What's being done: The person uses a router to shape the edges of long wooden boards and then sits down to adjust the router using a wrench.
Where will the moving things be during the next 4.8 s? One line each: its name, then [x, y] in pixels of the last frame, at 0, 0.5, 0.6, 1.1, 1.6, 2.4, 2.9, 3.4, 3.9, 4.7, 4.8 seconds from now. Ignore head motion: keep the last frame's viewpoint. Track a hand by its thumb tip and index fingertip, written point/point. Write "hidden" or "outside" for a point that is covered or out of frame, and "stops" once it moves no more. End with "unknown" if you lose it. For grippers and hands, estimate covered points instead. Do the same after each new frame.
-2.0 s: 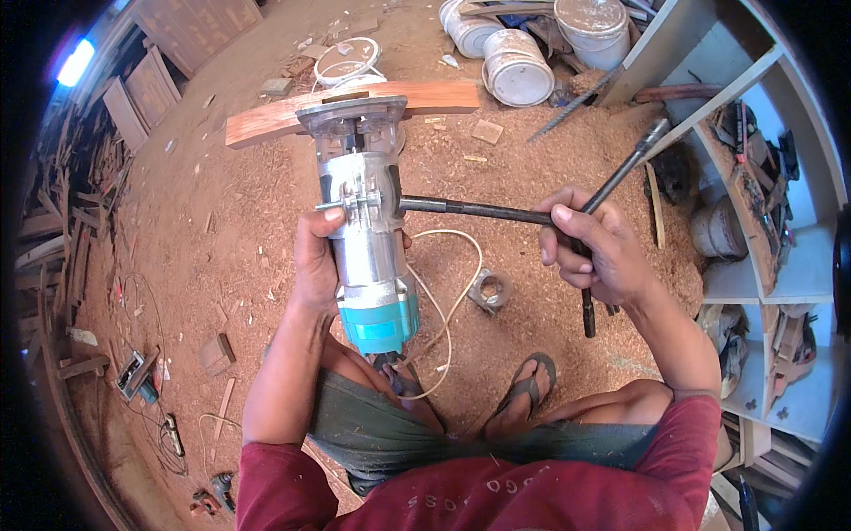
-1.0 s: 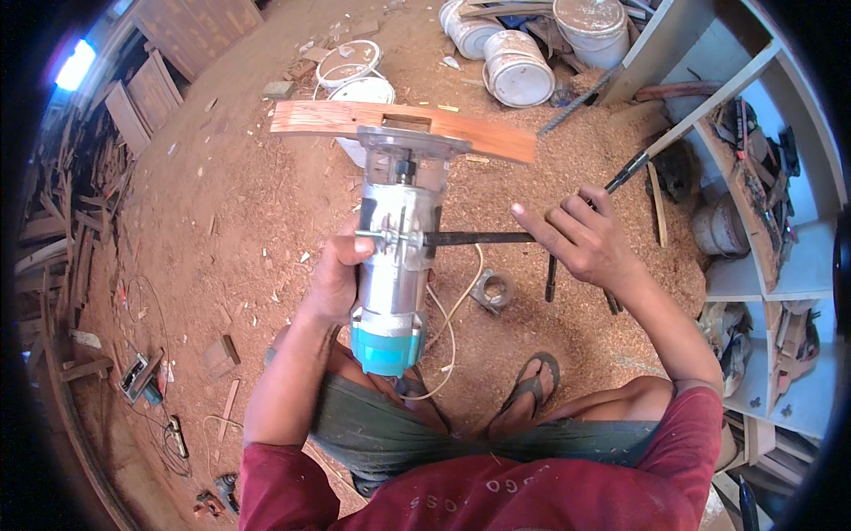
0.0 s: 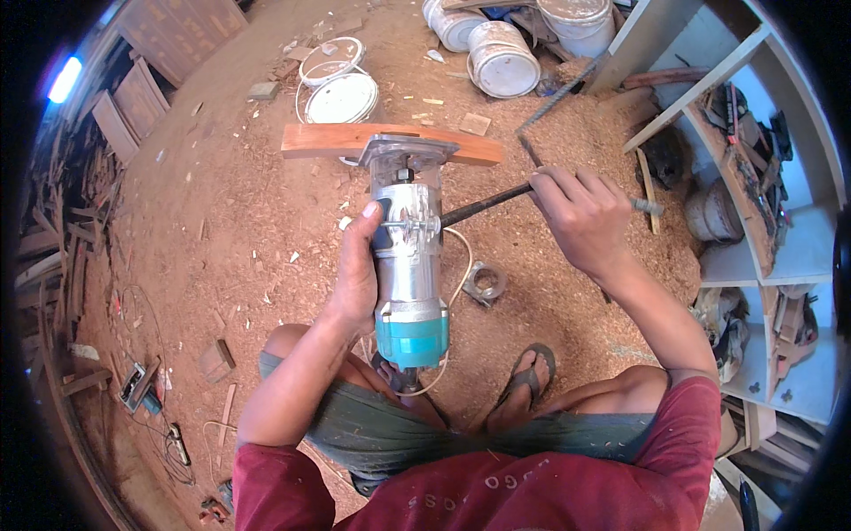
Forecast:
silver and teal trim router with wooden guide: [408, 242] [411, 240] [411, 240] [413, 241] [409, 250] [406, 253] [382, 253] [394, 251] [396, 252] [384, 245] [380, 246]
black Y-shaped socket wrench: [548, 183] [545, 197] [545, 199] [538, 214] [555, 232] [547, 217] [563, 231] [566, 233] [556, 231] [566, 225] [561, 231]
left hand: [364, 198]/[427, 221] [361, 199]/[425, 213] [361, 200]/[424, 211] [360, 203]/[425, 217] [372, 205]/[423, 228] [359, 201]/[422, 225] [326, 214]/[395, 212] [316, 205]/[409, 211] [352, 210]/[407, 212] [401, 264]/[390, 205] [397, 268]/[385, 203]
right hand: [543, 193]/[540, 181] [533, 213]/[517, 193] [535, 212]/[524, 195] [515, 228]/[515, 211] [513, 243]/[512, 225] [525, 222]/[521, 202] [545, 232]/[547, 229] [545, 225]/[553, 228] [543, 241]/[545, 236] [551, 219]/[543, 222] [548, 225]/[541, 227]

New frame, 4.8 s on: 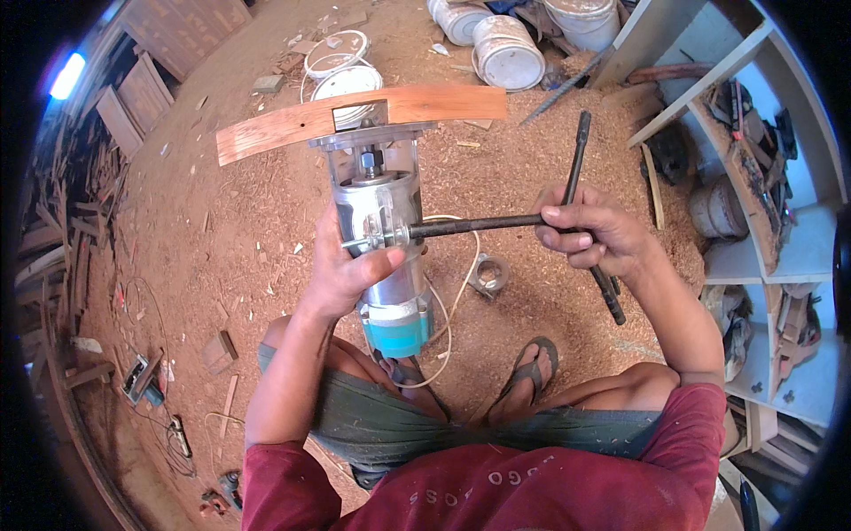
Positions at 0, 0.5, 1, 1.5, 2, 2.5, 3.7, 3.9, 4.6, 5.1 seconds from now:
silver and teal trim router with wooden guide: [383, 232] [380, 244] [420, 248] [397, 243] [370, 238] [414, 246] [431, 260] [411, 251] [386, 244] [417, 256]
black Y-shaped socket wrench: [564, 219] [558, 239] [539, 260] [557, 209] [539, 239] [547, 212] [546, 245] [537, 213] [545, 236] [534, 236]
left hand: [399, 253]/[388, 191] [394, 257]/[393, 203] [445, 282]/[410, 187] [416, 258]/[404, 200] [324, 193]/[393, 208] [386, 195]/[426, 216] [441, 232]/[424, 204] [400, 215]/[409, 207] [367, 200]/[398, 208] [427, 228]/[408, 197]
right hand: [550, 213]/[544, 215] [537, 228]/[512, 209] [542, 267]/[544, 256] [551, 215]/[553, 205] [547, 253]/[511, 232] [542, 219]/[554, 182] [539, 245]/[546, 244] [537, 214]/[533, 215] [540, 253]/[530, 243] [520, 246]/[517, 226]

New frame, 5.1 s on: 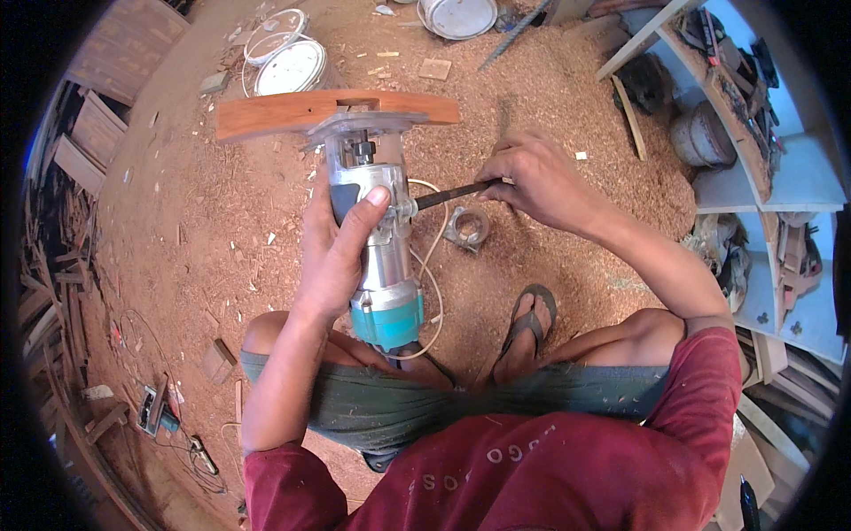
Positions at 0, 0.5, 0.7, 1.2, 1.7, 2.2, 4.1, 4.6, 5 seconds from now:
silver and teal trim router with wooden guide: [376, 222] [375, 220] [376, 221] [372, 225] [381, 213] [373, 210] [349, 231] [356, 241] [357, 242]
black Y-shaped socket wrench: [505, 179] [501, 191] [501, 190] [510, 207] [513, 189] [507, 184] [523, 179] [520, 202] [522, 200]
left hand: [378, 189]/[358, 161] [379, 192]/[362, 162] [371, 188]/[362, 159] [349, 206]/[371, 168] [372, 200]/[365, 153] [369, 176]/[379, 184] [322, 224]/[337, 189] [334, 250]/[343, 190] [313, 246]/[342, 189]
right hand: [492, 192]/[484, 171] [479, 212]/[466, 193] [482, 208]/[481, 190] [477, 226]/[467, 216] [491, 204]/[484, 184] [466, 191]/[470, 171] [505, 156]/[501, 179] [502, 178]/[501, 201] [505, 182]/[500, 204]

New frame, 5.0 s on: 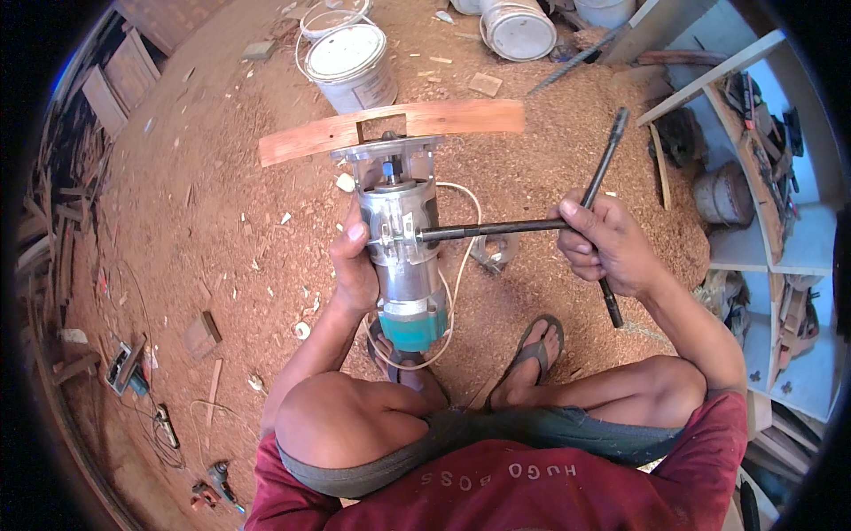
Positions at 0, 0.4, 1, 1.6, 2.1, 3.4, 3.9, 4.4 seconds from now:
silver and teal trim router with wooden guide: [402, 232] [390, 223] [397, 224] [397, 224] [402, 231] [406, 251] [448, 245] [405, 246]
black Y-shaped socket wrench: [580, 223] [637, 181] [595, 197] [604, 196] [591, 217] [556, 264] [566, 235] [577, 231]
left hand: [359, 224]/[391, 175] [354, 211]/[396, 184] [309, 213]/[404, 182] [311, 209]/[404, 182] [373, 225]/[396, 170] [405, 231]/[413, 211] [462, 235]/[436, 198] [380, 211]/[425, 215]
right hand: [569, 201]/[557, 223] [628, 176]/[615, 180] [573, 182]/[577, 206] [588, 177]/[588, 199] [570, 193]/[585, 222] [554, 262]/[519, 239] [550, 241]/[566, 240] [555, 241]/[560, 227]

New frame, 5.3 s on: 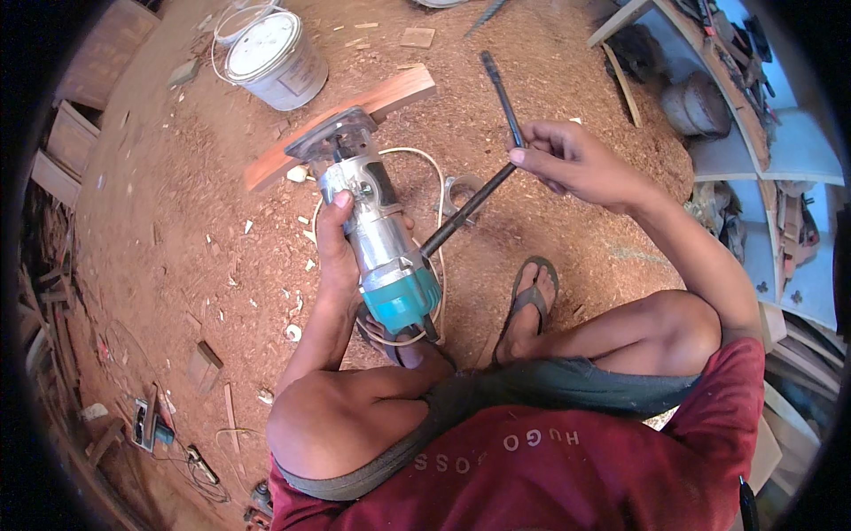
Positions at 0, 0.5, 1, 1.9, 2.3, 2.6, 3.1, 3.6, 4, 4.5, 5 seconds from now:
silver and teal trim router with wooden guide: [370, 219] [354, 219] [350, 217] [367, 244] [396, 223] [420, 205] [383, 199] [372, 225] [365, 226] [366, 228] [371, 233]
black Y-shaped socket wrench: [523, 157] [516, 148] [519, 172] [527, 249] [533, 201] [545, 148] [532, 111] [528, 183] [537, 180] stops
left hand: [339, 188]/[382, 186] [342, 217]/[350, 175] [345, 223]/[320, 173] [336, 208]/[376, 197] [390, 193]/[390, 171] [380, 169]/[410, 166] [327, 165]/[395, 159] [321, 199]/[374, 188] [314, 211]/[343, 162] [280, 202]/[358, 175] [283, 203]/[354, 187]
right hand: [512, 158]/[531, 160] [505, 137]/[521, 159] [507, 160]/[524, 181] [526, 261]/[500, 230] [539, 186]/[527, 173] [543, 142]/[542, 134] [518, 124]/[503, 106] [534, 190]/[497, 182] [538, 186]/[501, 190] [537, 185]/[508, 173] [538, 181]/[511, 165]

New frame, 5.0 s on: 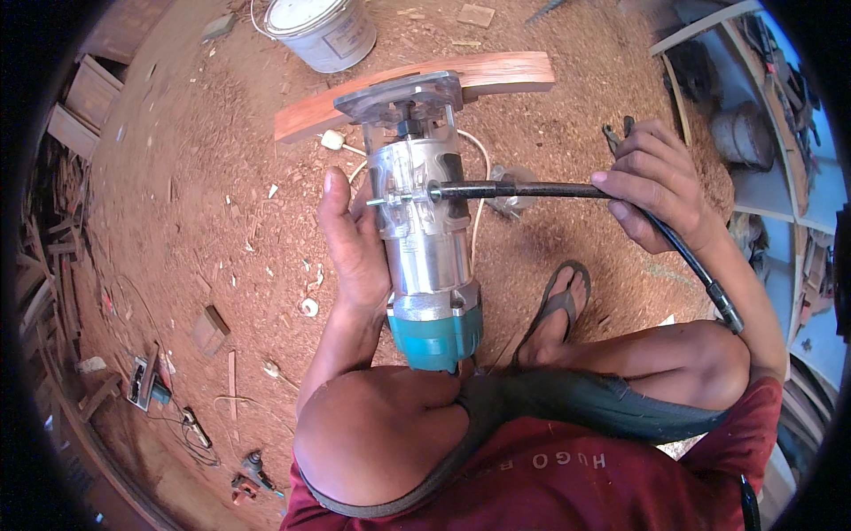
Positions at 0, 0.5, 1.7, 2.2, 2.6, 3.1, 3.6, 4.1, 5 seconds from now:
silver and teal trim router with wooden guide: [423, 219] [428, 218] [430, 224] [424, 204] [431, 215] [426, 207] [439, 212] [443, 219] [445, 217]
black Y-shaped socket wrench: [622, 192] [621, 172] [542, 209] [494, 189] [484, 202] [489, 208] [484, 210] [487, 202] [463, 192]
left hand: [327, 174]/[406, 164] [363, 189]/[427, 165] [447, 239]/[426, 206] [438, 217]/[420, 189] [445, 233]/[431, 207] [391, 231]/[374, 201] [447, 221]/[457, 202] [440, 224]/[436, 210] [442, 224]/[440, 206]
right hand: [615, 194]/[599, 173] [619, 182]/[598, 155] [553, 204]/[544, 176] [486, 180]/[491, 179] [472, 202]/[479, 186] [502, 226]/[494, 220] [494, 228]/[481, 216] [497, 197]/[489, 179] [477, 223]/[465, 200]

